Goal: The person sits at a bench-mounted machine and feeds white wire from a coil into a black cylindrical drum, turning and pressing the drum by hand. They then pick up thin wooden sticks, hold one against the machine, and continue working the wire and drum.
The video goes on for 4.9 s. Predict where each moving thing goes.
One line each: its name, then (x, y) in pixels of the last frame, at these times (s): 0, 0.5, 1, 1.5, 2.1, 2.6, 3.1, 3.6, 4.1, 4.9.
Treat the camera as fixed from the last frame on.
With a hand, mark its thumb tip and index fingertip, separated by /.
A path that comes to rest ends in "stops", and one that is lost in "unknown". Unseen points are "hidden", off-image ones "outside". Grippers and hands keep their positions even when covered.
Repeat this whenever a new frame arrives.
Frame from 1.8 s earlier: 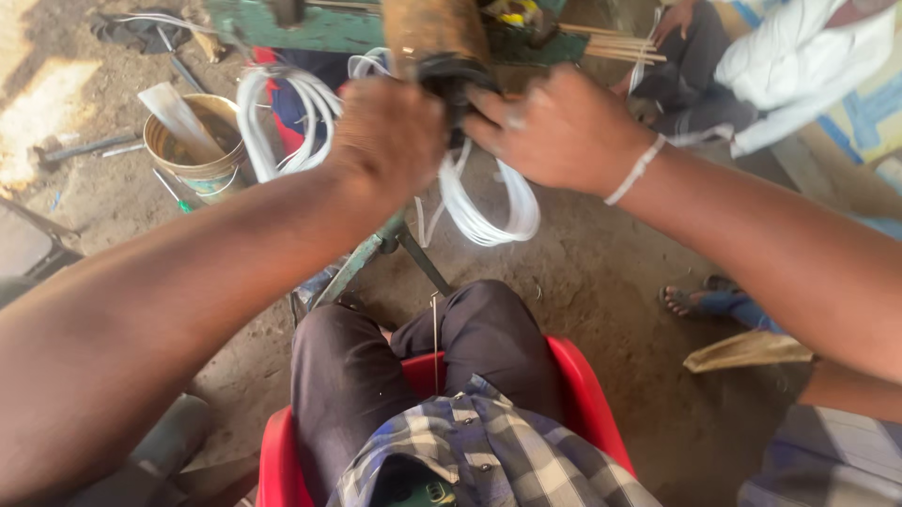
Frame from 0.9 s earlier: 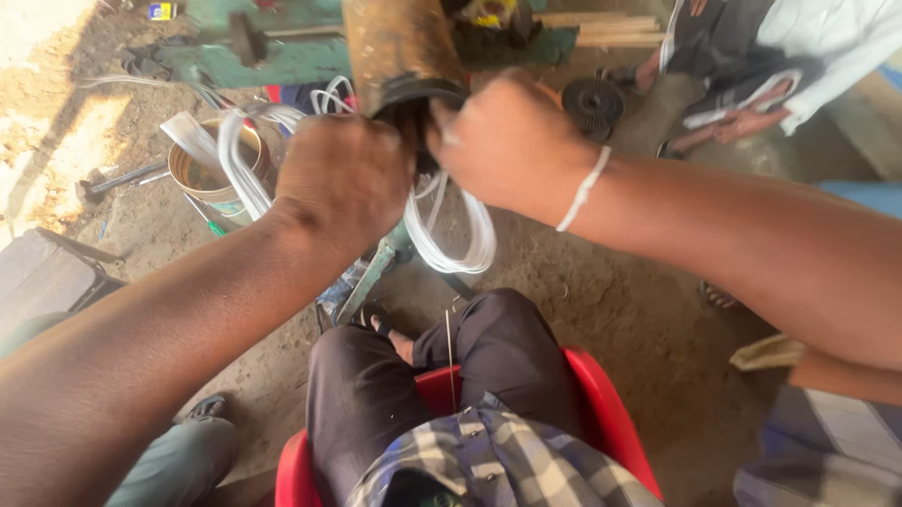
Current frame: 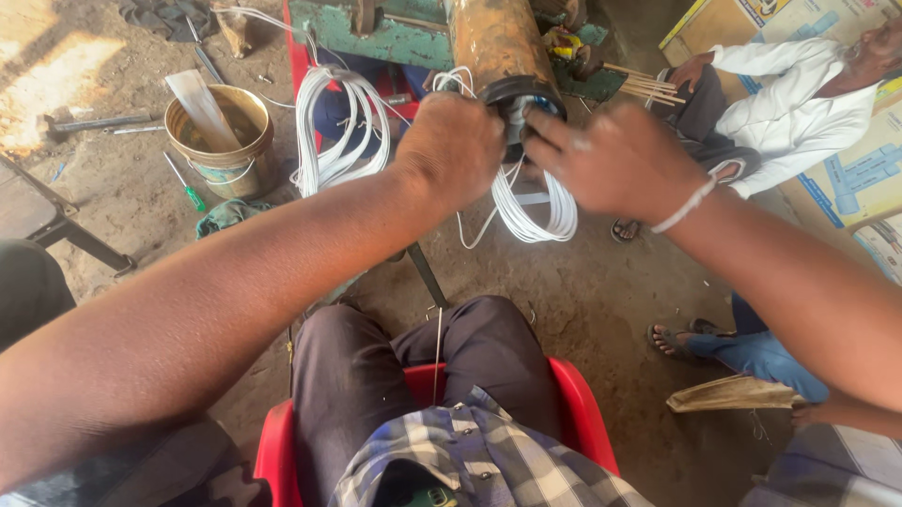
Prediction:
small coil of white wire: (534, 200) (522, 202) (522, 212) (522, 203) (525, 185) (535, 182) (538, 191) (543, 196) (527, 175) (534, 179)
left hand: (471, 159)/(462, 155) (471, 159)/(489, 122) (463, 175)/(473, 142) (480, 149)/(482, 125) (465, 164)/(456, 156) (478, 157)/(502, 121) (473, 172)/(502, 129) (481, 159)/(512, 117) (473, 162)/(485, 131) (481, 184)/(499, 139)
right hand: (540, 175)/(539, 138) (566, 156)/(535, 131) (565, 170)/(550, 144) (556, 149)/(545, 115) (559, 160)/(539, 141) (571, 162)/(546, 136) (584, 170)/(562, 153) (579, 160)/(559, 136) (558, 151)/(536, 126) (574, 182)/(567, 151)

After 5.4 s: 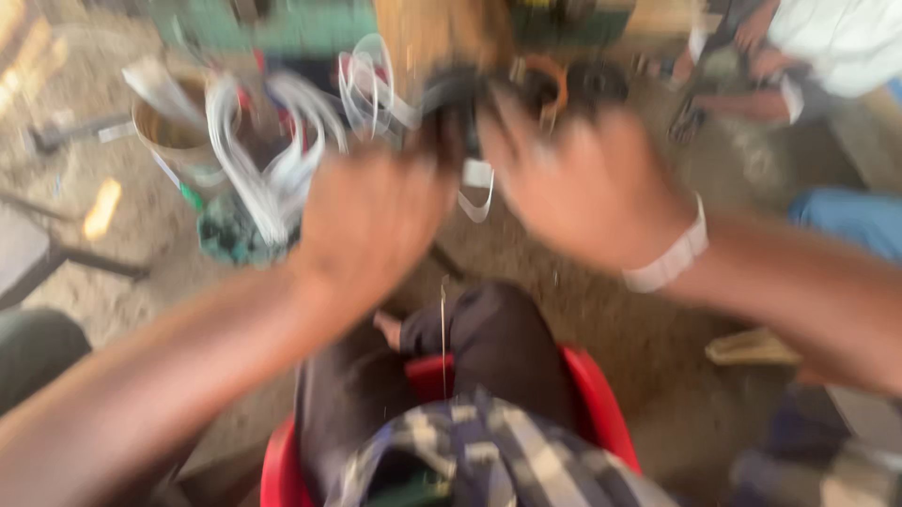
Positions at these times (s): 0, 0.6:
left hand: (419, 170)/(436, 121) (416, 178)/(408, 143)

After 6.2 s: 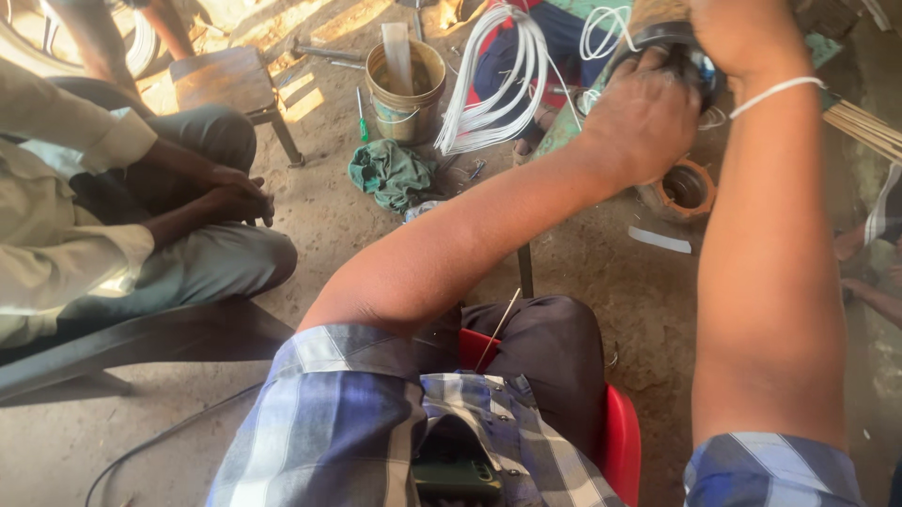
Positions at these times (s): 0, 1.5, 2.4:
rusty cylindrical drum with black rim: (668, 59) (734, 73) (730, 61)
left hand: (671, 117)/(673, 94) (624, 80)/(638, 75) (715, 5)/(699, 20)

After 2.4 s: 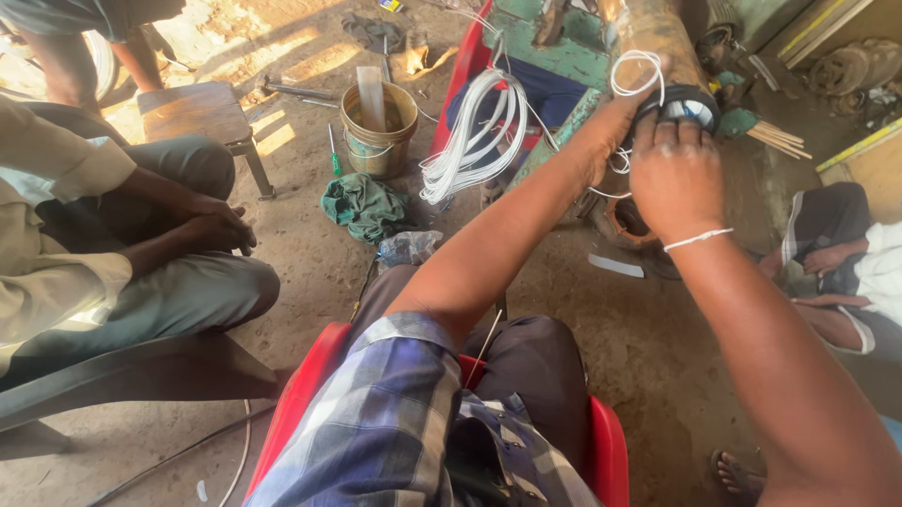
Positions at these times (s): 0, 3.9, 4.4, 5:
left hand: (667, 66)/(650, 78) (641, 148)/(646, 146) (642, 136)/(646, 134) (601, 134)/(595, 139)

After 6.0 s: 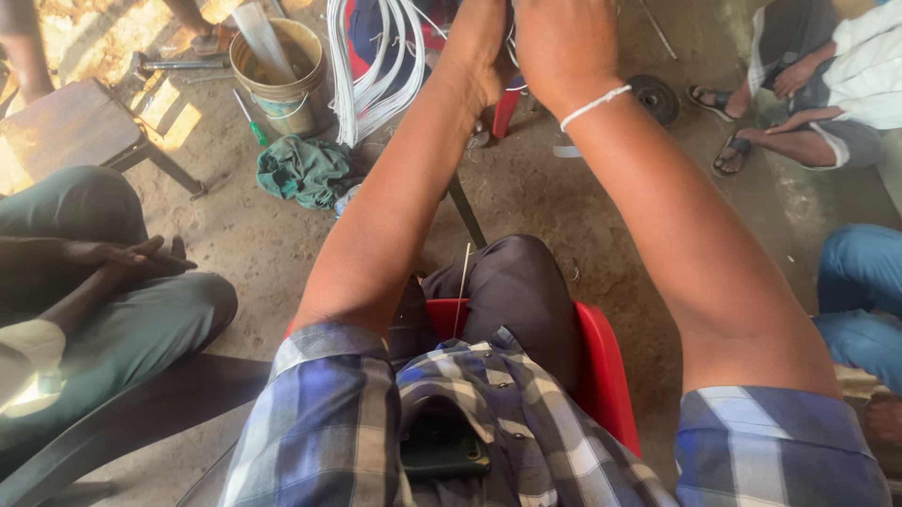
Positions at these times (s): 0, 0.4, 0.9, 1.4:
left hand: outside (533, 101)/(546, 31) (517, 49)/outside (502, 67)/outside
right hand: (540, 16)/(538, 16) (568, 78)/(594, 7) (556, 75)/outside (557, 64)/outside

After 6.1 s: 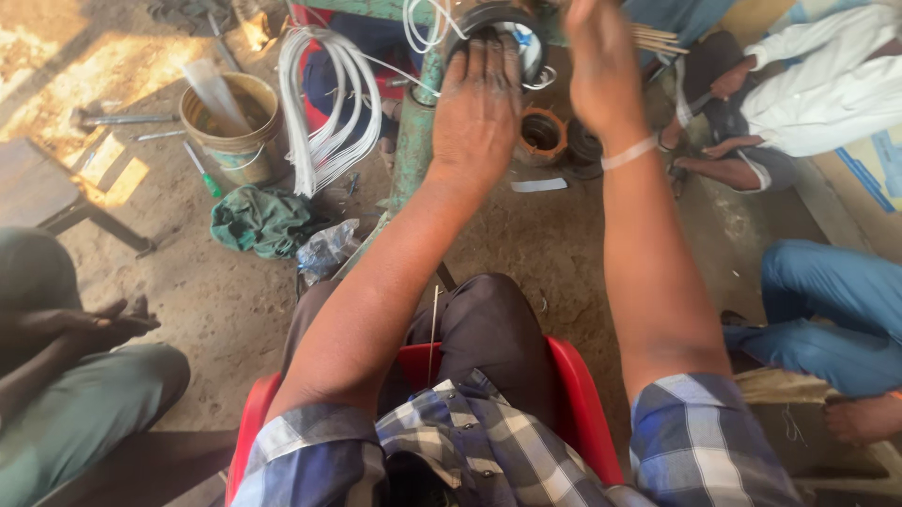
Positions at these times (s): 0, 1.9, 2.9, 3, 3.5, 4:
rusty cylindrical drum with black rim: (496, 35) hidden (494, 81) stops
thin wooden stick: (433, 332) hidden (553, 223) (544, 222) (535, 245) (583, 283)
left hand: (510, 92)/(499, 30) (521, 78)/(521, 64) (455, 227)/(448, 216) (449, 223)/(445, 215) (452, 184)/(448, 175) (476, 143)/(473, 131)
right hand: (566, 14)/(561, 28) (396, 325)/(394, 315) (604, 219)/(605, 221) (599, 220)/(598, 221) (512, 249)/(518, 198) (525, 231)/(499, 161)

